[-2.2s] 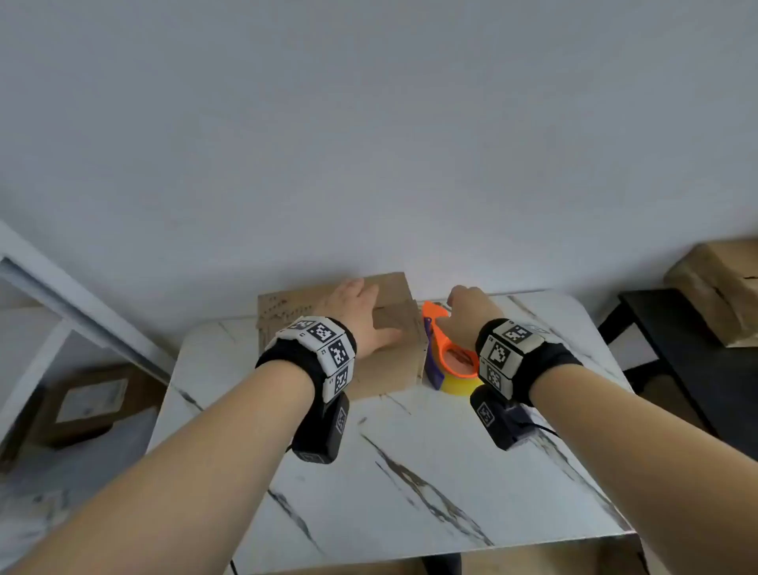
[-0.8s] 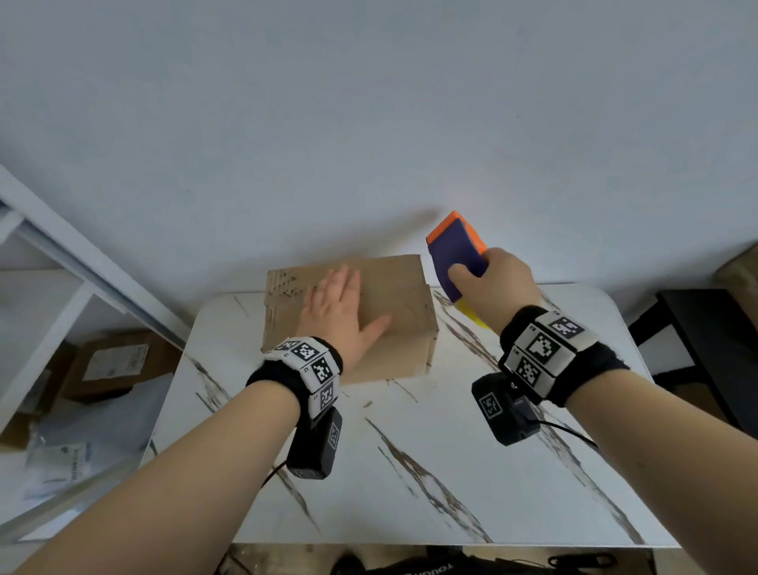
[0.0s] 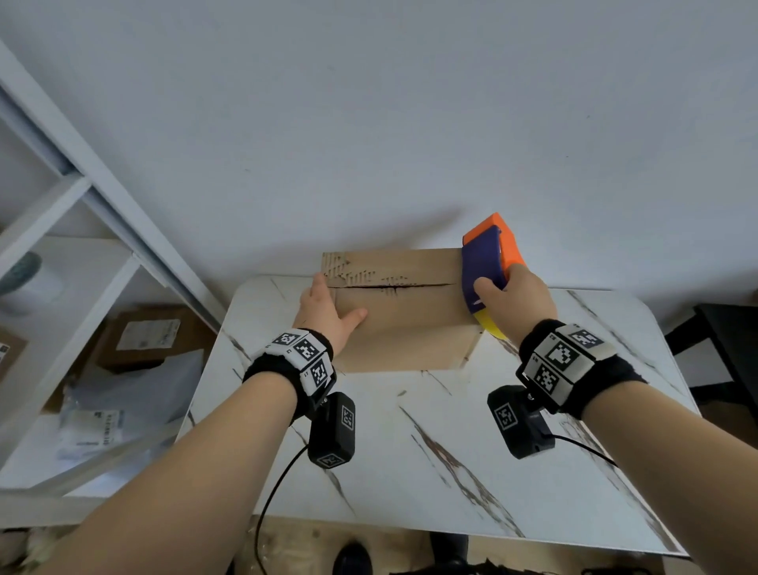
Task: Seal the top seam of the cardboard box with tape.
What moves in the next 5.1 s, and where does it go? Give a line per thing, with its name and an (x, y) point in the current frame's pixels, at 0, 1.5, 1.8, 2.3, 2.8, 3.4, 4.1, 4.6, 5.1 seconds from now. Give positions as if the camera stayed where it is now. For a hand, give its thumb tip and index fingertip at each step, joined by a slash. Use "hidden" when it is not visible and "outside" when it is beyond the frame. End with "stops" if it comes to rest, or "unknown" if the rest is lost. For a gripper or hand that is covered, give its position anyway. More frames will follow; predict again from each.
purple and orange tape dispenser: (491, 270) (416, 268) (404, 270) (445, 263) (414, 254) (407, 262) (408, 263) (413, 264) (424, 262)
left hand: (362, 306)/(318, 268) (338, 267)/(345, 261) (327, 259)/(329, 261) (299, 268)/(298, 272) (314, 276)/(306, 281) (318, 286)/(309, 291) (318, 276)/(329, 272) (375, 334)/(347, 271) (393, 334)/(358, 257)
right hand: (482, 282)/(495, 291) (423, 222)/(454, 250) (406, 234)/(440, 259) (437, 229)/(481, 243) (398, 221)/(439, 229) (386, 230)/(423, 240) (388, 230)/(424, 239) (392, 227)/(438, 234) (404, 227)/(449, 232)

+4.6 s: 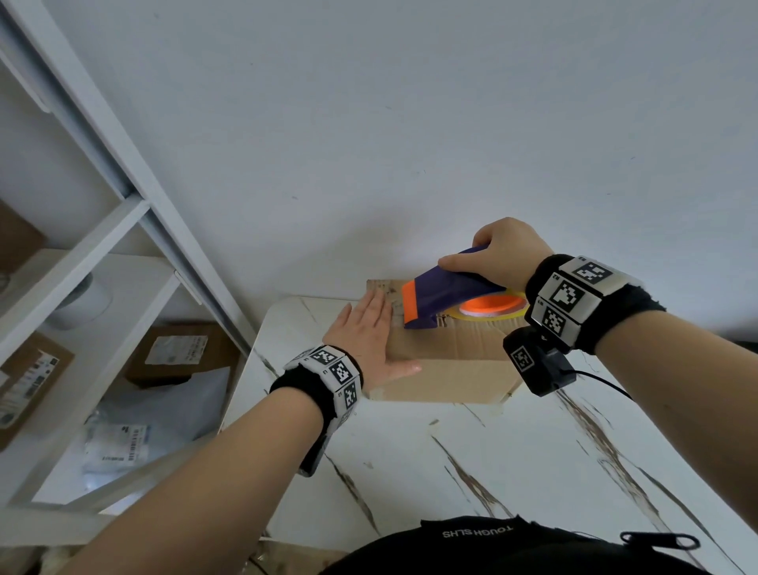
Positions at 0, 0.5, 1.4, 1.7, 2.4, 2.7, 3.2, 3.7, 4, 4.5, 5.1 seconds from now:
brown cardboard box: (441, 346) (444, 343) (449, 339) (449, 340) (443, 338) (443, 339) (423, 335) (406, 332) (407, 329) stops
purple and orange tape dispenser: (462, 294) (472, 292) (560, 292) (567, 301) (553, 299) (548, 298) (533, 301) (525, 303) (520, 305) (535, 307) (586, 324)
left hand: (417, 361)/(388, 297) (434, 361)/(400, 283) (448, 364)/(407, 287) (441, 364)/(409, 287) (487, 358)/(455, 294) (500, 356)/(475, 299) (471, 350)/(452, 302) (513, 360)/(437, 303) (502, 358)/(438, 300) (495, 353)/(441, 301) (490, 355)/(440, 296)
right hand: (441, 257)/(489, 266) (452, 257)/(498, 264) (550, 266)/(605, 278) (556, 280)/(598, 293) (541, 266)/(558, 266) (540, 263)/(546, 269) (525, 265)/(532, 275) (504, 299)/(509, 260) (537, 304)/(510, 262) (546, 316)/(521, 270) (595, 335)/(572, 288)

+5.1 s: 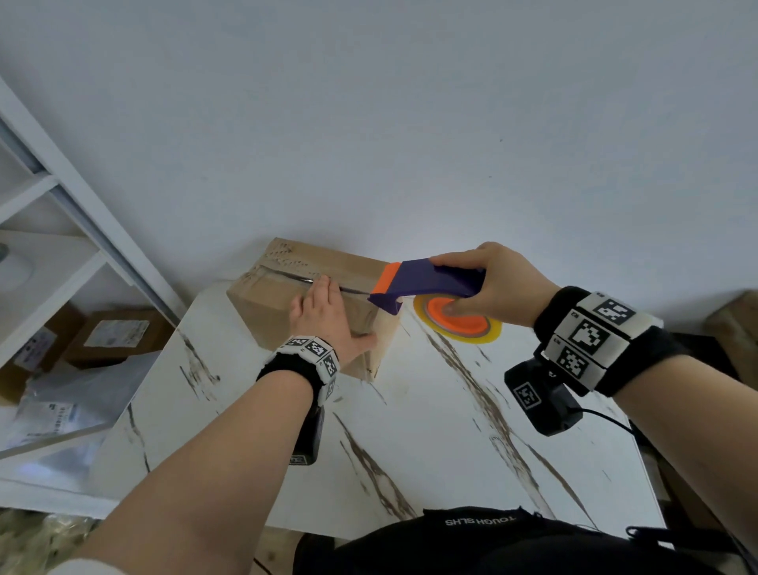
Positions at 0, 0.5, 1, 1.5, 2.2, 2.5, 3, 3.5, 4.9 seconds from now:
brown cardboard box: (313, 306) (316, 306) (308, 302) (313, 297) (313, 307) (313, 305) (300, 295) (302, 296) (314, 298)
purple and orange tape dispenser: (438, 294) (428, 303) (413, 327) (395, 326) (384, 313) (385, 310) (389, 313) (400, 315) (447, 339)
left hand: (375, 330)/(333, 275) (379, 335)/(367, 289) (363, 337)/(353, 288) (319, 292)/(308, 261) (293, 277)/(247, 272) (295, 272)/(279, 244) (381, 341)/(362, 276) (376, 325)/(373, 272) (389, 300)/(375, 277)
right hand: (443, 304)/(428, 261) (447, 314)/(426, 274) (432, 373)/(436, 313) (388, 344)/(408, 319) (395, 327)/(402, 306) (398, 325)/(403, 304) (394, 333)/(400, 310) (398, 334)/(408, 304) (450, 353)/(450, 330)

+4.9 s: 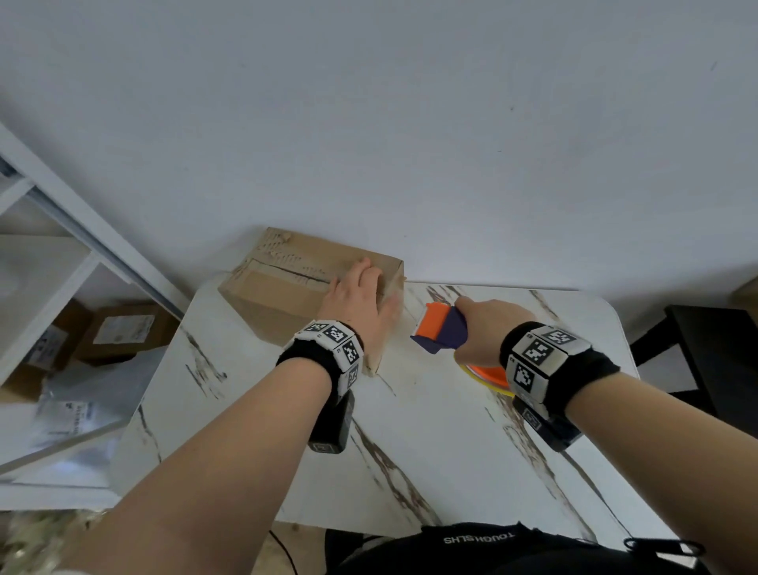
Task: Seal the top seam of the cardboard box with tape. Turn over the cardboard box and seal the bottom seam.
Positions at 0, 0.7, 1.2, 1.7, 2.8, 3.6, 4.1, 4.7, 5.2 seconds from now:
brown cardboard box: (314, 295) (316, 290) (308, 287) (301, 300) (302, 309) (305, 311) (312, 312) (303, 304) (308, 307)
purple and orange tape dispenser: (456, 337) (469, 327) (444, 324) (423, 337) (415, 337) stops
left hand: (393, 294)/(377, 269) (386, 297)/(375, 256) (370, 312)/(373, 266) (328, 346)/(282, 284) (306, 371)/(267, 294) (286, 323)/(287, 289) (294, 284)/(291, 250) (311, 371)/(298, 306) (308, 363)/(299, 304)
right hand: (460, 347)/(459, 322) (433, 340)/(430, 324) (428, 346)/(435, 307) (410, 347)/(416, 328) (299, 332)/(291, 303) (292, 327)/(295, 308) (298, 329)/(299, 312) (295, 324)/(297, 303) (310, 373)/(318, 350)

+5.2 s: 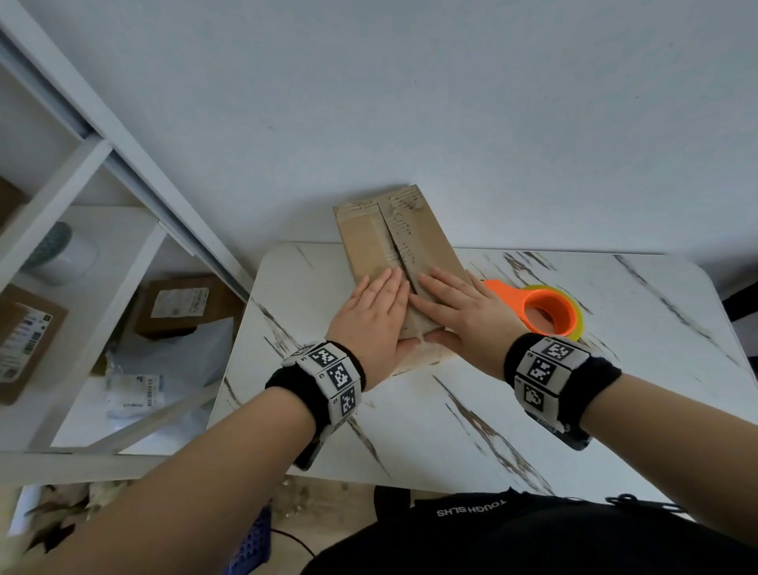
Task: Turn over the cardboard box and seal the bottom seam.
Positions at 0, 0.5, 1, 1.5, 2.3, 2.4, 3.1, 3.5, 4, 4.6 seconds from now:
purple and orange tape dispenser: (533, 308) (527, 308) (517, 292) (534, 253) (510, 292) (525, 297) (517, 294) (519, 295) (520, 299) (528, 297)
left hand: (425, 332)/(406, 272) (446, 326)/(442, 271) (449, 306)/(449, 273) (436, 236)/(439, 236) (351, 297)/(354, 300) (341, 315)/(345, 318) (354, 317)/(350, 324) (358, 324)/(358, 332) (355, 319)/(361, 323) (428, 341)/(413, 296)
right hand: (426, 343)/(421, 319) (506, 341)/(530, 322) (530, 292)/(532, 300) (520, 202)/(561, 243) (473, 258)/(514, 269) (486, 264)/(525, 271) (478, 261)/(528, 266) (479, 266)/(530, 270) stops

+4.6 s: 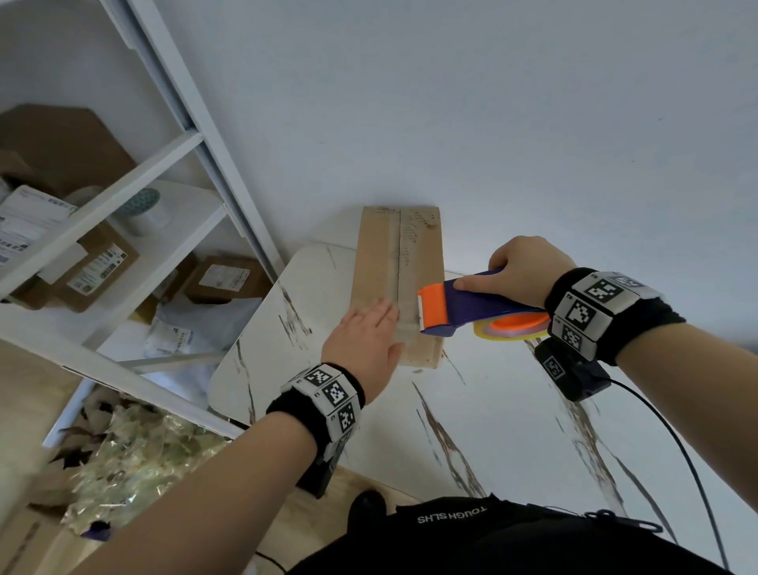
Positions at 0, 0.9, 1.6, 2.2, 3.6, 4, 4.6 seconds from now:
purple and orange tape dispenser: (483, 306) (543, 326) (529, 332) (568, 337) (493, 341) (508, 344) (508, 344)
left hand: (400, 335)/(399, 295) (412, 341)/(416, 297) (456, 349)/(450, 295) (449, 346)/(447, 296) (436, 328)/(441, 290) (392, 307)/(363, 269) (369, 302)/(360, 286)
right hand: (455, 280)/(498, 292) (516, 298)/(551, 316) (502, 301)/(535, 320) (537, 305)/(569, 329) (479, 350)/(498, 369) (462, 297)/(456, 300) (451, 320)/(442, 316)

